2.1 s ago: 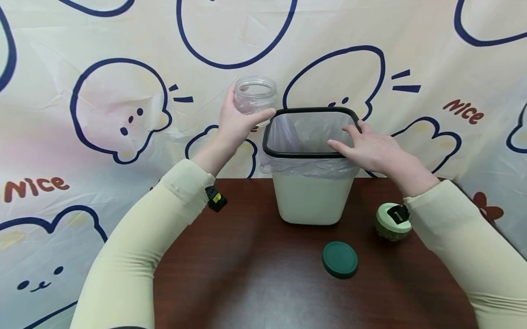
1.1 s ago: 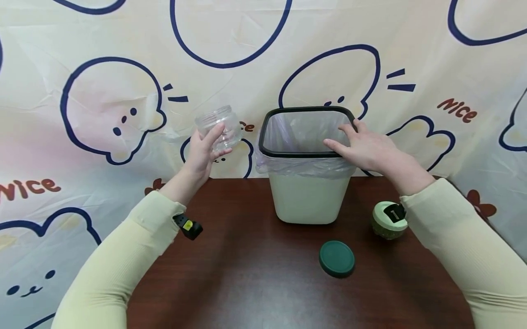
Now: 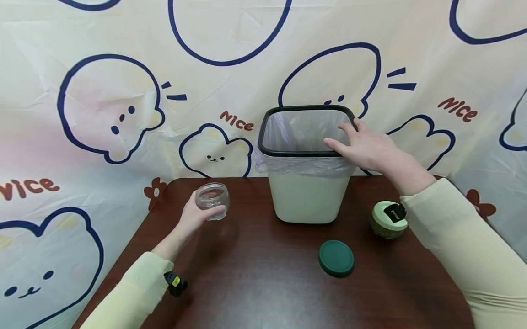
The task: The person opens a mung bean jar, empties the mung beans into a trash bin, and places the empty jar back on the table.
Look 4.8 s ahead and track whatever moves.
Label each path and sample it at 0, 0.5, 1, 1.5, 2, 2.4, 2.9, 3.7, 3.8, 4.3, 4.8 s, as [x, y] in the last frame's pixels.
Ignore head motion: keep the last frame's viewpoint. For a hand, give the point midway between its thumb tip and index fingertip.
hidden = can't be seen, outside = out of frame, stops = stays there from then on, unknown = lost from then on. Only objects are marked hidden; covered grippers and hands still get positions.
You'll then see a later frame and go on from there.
empty clear jar: [212, 201] [216, 224] [217, 231] stops
left hand: [210, 196] [214, 222] [215, 231] [213, 233] [210, 234] [215, 225] [226, 206] [245, 200] [248, 201] [262, 201] [281, 205]
right hand: [327, 132] [327, 133] [327, 133] [327, 132] [327, 131] [327, 131] [332, 130] [354, 126] [357, 128] [384, 130] [401, 153]

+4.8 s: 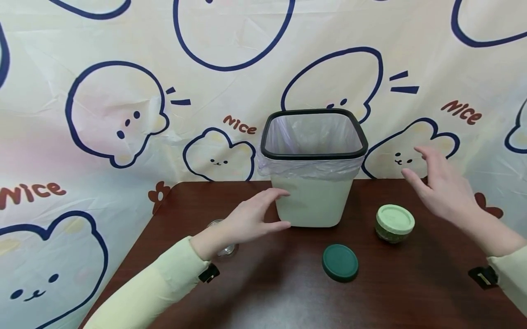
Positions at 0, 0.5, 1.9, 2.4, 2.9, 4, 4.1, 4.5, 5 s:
clear jar of mung beans: [394, 229] [394, 229] [392, 229] [393, 229] [393, 229] [395, 202] [393, 200] [383, 197] [379, 193]
light green jar lid: [395, 219] [395, 219] [394, 218] [395, 219] [394, 219] [395, 190] [393, 188] [379, 187] [371, 186]
left hand: [284, 209] [301, 214] [326, 222] [333, 225] [337, 225] [350, 202] [351, 199] [356, 187] [357, 186]
right hand: [404, 157] [402, 188] [391, 217] [391, 221] [389, 223] [389, 194] [387, 192] [375, 190] [368, 190]

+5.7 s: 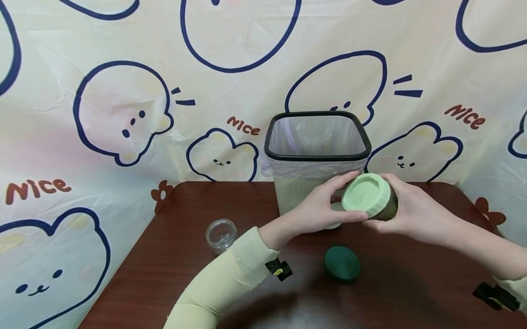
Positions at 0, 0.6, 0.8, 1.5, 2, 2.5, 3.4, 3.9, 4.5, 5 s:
clear jar of mung beans: [375, 200] [371, 201] [368, 200] [364, 200] [364, 201] [360, 206] stops
light green jar lid: [366, 196] [362, 196] [360, 196] [357, 193] [355, 197] [351, 202] stops
left hand: [357, 192] [354, 193] [353, 193] [353, 192] [345, 195] [349, 202] [347, 199] [347, 202] [349, 203] [349, 206]
right hand: [361, 202] [356, 204] [355, 203] [357, 201] [351, 203] [347, 206] stops

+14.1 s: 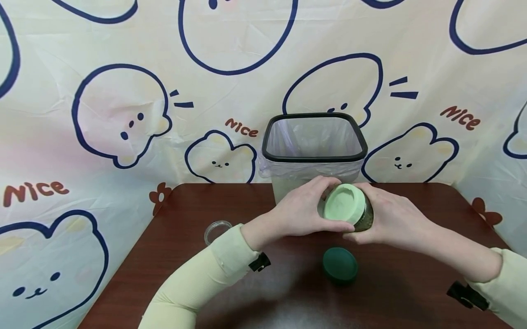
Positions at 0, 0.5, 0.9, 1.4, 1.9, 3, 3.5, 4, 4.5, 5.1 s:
light green jar lid: [344, 207] [345, 208] [343, 210] [340, 208] [326, 200] [270, 256] [265, 260] stops
left hand: [341, 204] [339, 208] [339, 209] [338, 207] [323, 201] [267, 256] [263, 260] [262, 263] [263, 247] [250, 182]
right hand: [340, 213] [341, 213] [340, 214] [338, 214] [341, 213] [348, 213] [348, 213] [347, 213] [349, 212] [351, 210]

